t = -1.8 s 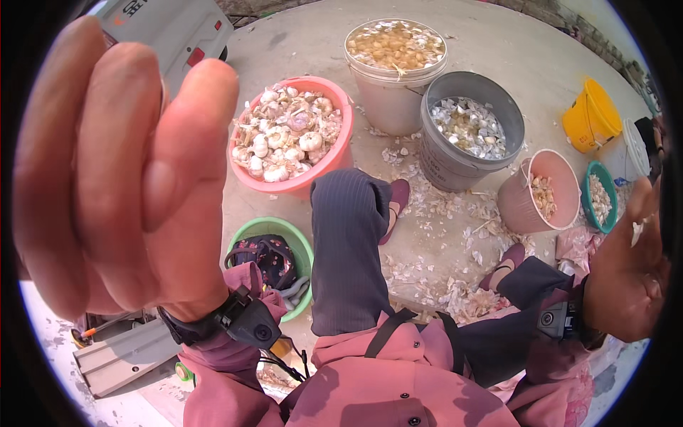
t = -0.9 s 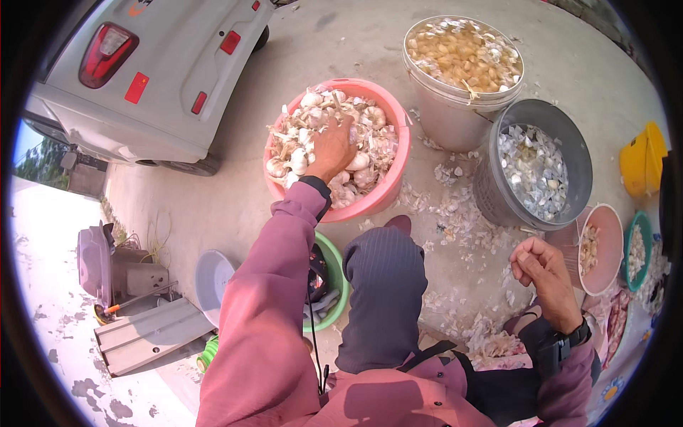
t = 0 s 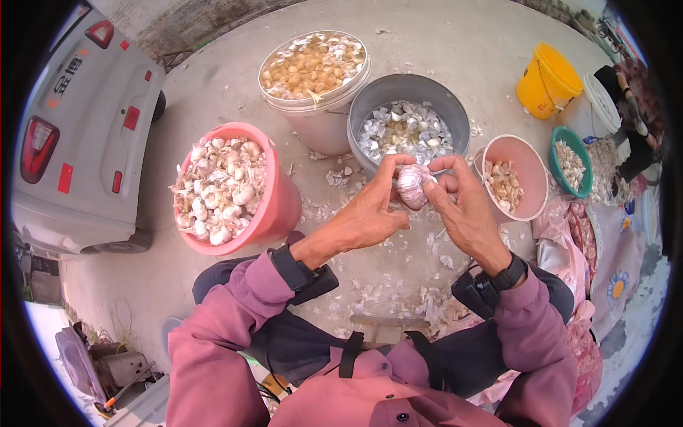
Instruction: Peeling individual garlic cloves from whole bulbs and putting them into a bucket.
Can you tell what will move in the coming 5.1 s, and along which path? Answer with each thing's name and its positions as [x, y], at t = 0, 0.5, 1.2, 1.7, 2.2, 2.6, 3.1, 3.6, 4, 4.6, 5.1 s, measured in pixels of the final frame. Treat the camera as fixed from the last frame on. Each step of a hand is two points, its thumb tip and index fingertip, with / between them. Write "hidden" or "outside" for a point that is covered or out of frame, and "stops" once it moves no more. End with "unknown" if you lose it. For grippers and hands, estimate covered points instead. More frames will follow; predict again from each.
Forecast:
purple-striped garlic bulb: [414, 185] [397, 220] [382, 223] [396, 222] [408, 230] [408, 229] [403, 234] [403, 230] [406, 236] [413, 233] [411, 225]
left hand: [413, 215]/[411, 169] [396, 232]/[399, 202] [400, 253]/[403, 212] [410, 249]/[414, 204] [420, 252]/[412, 220] [416, 251]/[409, 216] [406, 255]/[413, 221] [412, 244]/[415, 222] [412, 249]/[409, 232] [409, 247]/[428, 218] [417, 239]/[415, 215]
right hand: [425, 187]/[431, 175] [403, 220]/[411, 218] [429, 222]/[434, 249] [425, 227]/[428, 210] [421, 234]/[421, 220] [428, 230]/[430, 224] [441, 219]/[443, 216] [425, 227]/[427, 212] [426, 235]/[428, 228] [441, 230]/[443, 224] [434, 228]/[436, 220]

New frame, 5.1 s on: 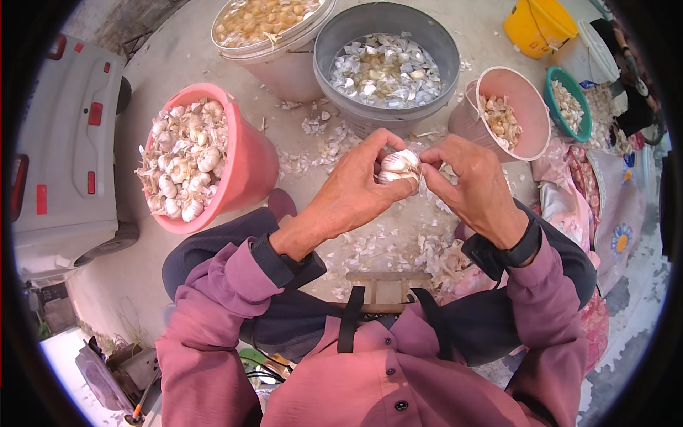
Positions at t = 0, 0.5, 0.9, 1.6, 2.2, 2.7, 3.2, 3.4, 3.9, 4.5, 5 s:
purple-striped garlic bulb: [399, 169] [417, 183] [398, 148] [405, 157] [392, 149] [396, 160] [399, 150] [398, 139] [394, 152] [401, 158] [402, 157]
left hand: [409, 186]/[404, 156] [419, 201]/[431, 151] [406, 170]/[396, 129] [416, 175]/[402, 133] [405, 170]/[398, 127] [402, 175]/[403, 139] [402, 161]/[389, 127] [395, 142]/[378, 119] [403, 169]/[400, 140] [407, 173]/[407, 137] [403, 174]/[412, 136]
right hand: [429, 170]/[431, 160] [444, 159]/[445, 152] [442, 146]/[449, 134] [437, 149]/[440, 146] [421, 162]/[429, 161] [426, 167]/[429, 165] [438, 149]/[442, 150] [437, 148]/[443, 143] [428, 163]/[434, 157] [441, 159]/[446, 156] [440, 144]/[446, 141]

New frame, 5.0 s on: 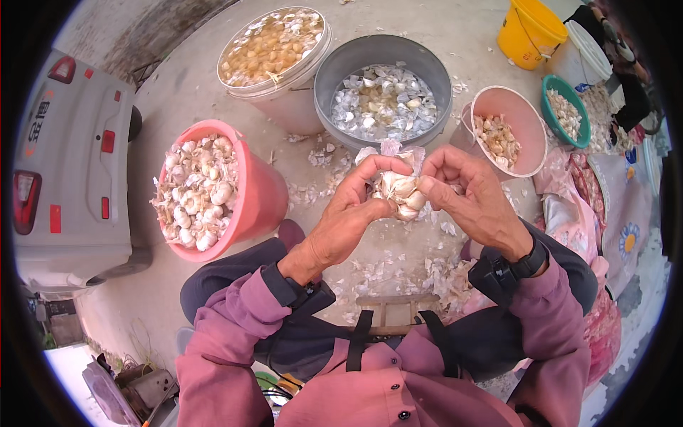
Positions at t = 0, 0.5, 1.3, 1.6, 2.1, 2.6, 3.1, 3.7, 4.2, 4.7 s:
purple-striped garlic bulb: [398, 190] [395, 196] [357, 175] [357, 183] [314, 148] [318, 138] [322, 145] [318, 146] [304, 151] [304, 132]
handful of garlic cloves: hidden hidden [403, 187] [391, 165] [373, 135] [366, 145] [359, 155] [353, 157] [347, 159] hidden
left hand: [400, 205]/[407, 170] [391, 176]/[399, 178] [331, 151]/[362, 158] [329, 146]/[351, 161] [287, 133]/[317, 130] [326, 127]/[330, 133] [314, 131]/[327, 140] [290, 124]/[314, 142] [267, 125]/[299, 138] [278, 125]/[290, 121]
right hand: [431, 176]/[438, 172] [411, 177]/[404, 181] [399, 143]/[391, 176] [349, 164]/[367, 177] [374, 101]/[355, 126] [326, 140]/[345, 145] [334, 140]/[347, 140] [331, 146]/[333, 141] [341, 137]/[337, 143] [356, 54]/[365, 45]

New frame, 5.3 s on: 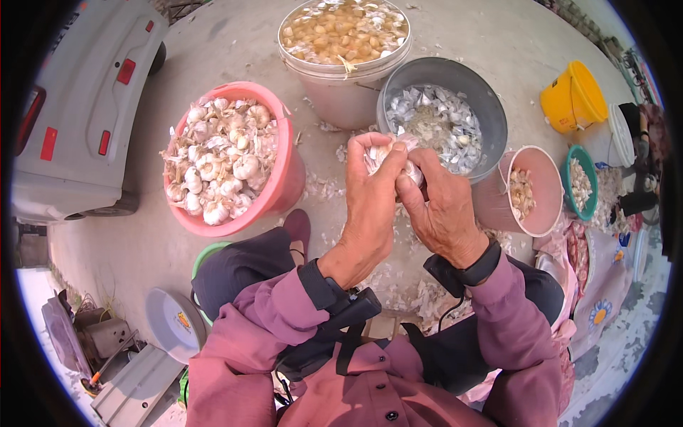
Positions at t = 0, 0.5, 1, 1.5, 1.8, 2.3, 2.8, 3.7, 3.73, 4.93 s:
purple-striped garlic bulb: [397, 161] [396, 173] [406, 182] [400, 170] [403, 174] [410, 186] [406, 188] [424, 219] [427, 219] [438, 192]
left hand: [402, 147]/[392, 149] [394, 158]/[391, 167] [396, 155]/[398, 163] [388, 146]/[389, 153] [393, 147]/[397, 155] [403, 160]/[408, 158] [423, 183]/[414, 167] [433, 213]/[431, 197] [433, 212]/[432, 196] [431, 178]/[431, 164]
right hand: [401, 178]/[413, 161] [394, 185]/[402, 172] [423, 161]/[411, 167] [418, 162]/[425, 147] [410, 168]/[414, 156] [442, 152]/[424, 161] [445, 169]/[426, 170] [442, 197]/[436, 198] [445, 195]/[439, 197] [425, 216]/[432, 181]

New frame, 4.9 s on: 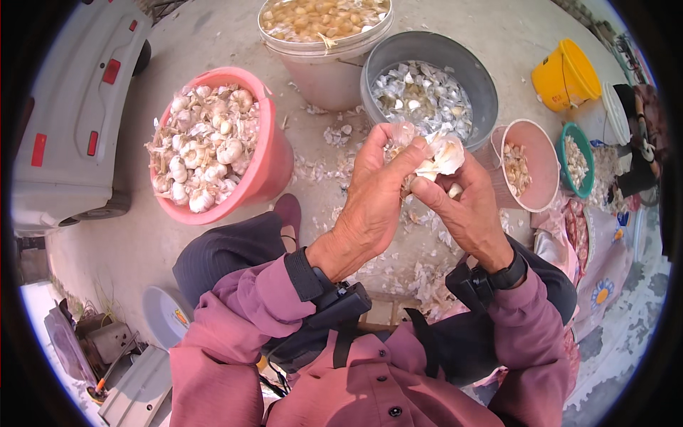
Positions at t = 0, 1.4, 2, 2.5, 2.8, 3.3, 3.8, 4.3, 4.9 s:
purple-striped garlic bulb: [427, 157] [403, 174] [403, 181] [406, 182] [411, 187] [404, 186] [408, 189] [415, 193] [404, 204]
single pale garlic clove: hidden hidden hidden hidden [438, 161] [532, 93] [447, 166] [448, 173] [412, 168]
left hand: [418, 142]/[417, 129] [421, 178]/[411, 169] [411, 193]/[410, 183] [414, 186]/[417, 178] [416, 188]/[420, 179] [416, 189]/[410, 189] [429, 188]/[425, 179] [442, 195]/[443, 182] [410, 175]/[411, 164]
right hand: [413, 182]/[420, 146] [447, 165]/[434, 158] [428, 176]/[415, 165] [427, 169]/[419, 167] [454, 149]/[435, 162] [551, 91]/[521, 82] [451, 164]/[433, 132] [446, 174]/[432, 120] [428, 183]/[413, 149]

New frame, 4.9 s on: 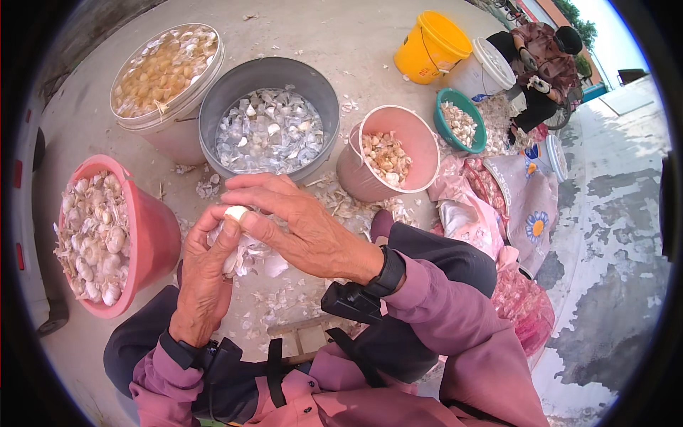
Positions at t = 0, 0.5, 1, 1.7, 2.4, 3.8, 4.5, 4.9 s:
single pale garlic clove: [236, 215] [255, 214] [261, 210] [248, 234] [260, 217] [274, 212] [271, 220] [274, 211]
left hand: [236, 222]/[241, 207] [251, 214]/[242, 203] [256, 219]/[250, 217] [238, 237]/[237, 239] [255, 247]/[253, 246] [263, 233]/[258, 236] [264, 237]/[263, 235] [258, 237]/[258, 235]
right hand: [247, 226]/[231, 195] [264, 223]/[247, 202] [268, 218]/[252, 198] [260, 250]/[247, 231] [263, 228]/[251, 209] [276, 214]/[266, 202] [269, 229]/[265, 208] [280, 202]/[274, 197]

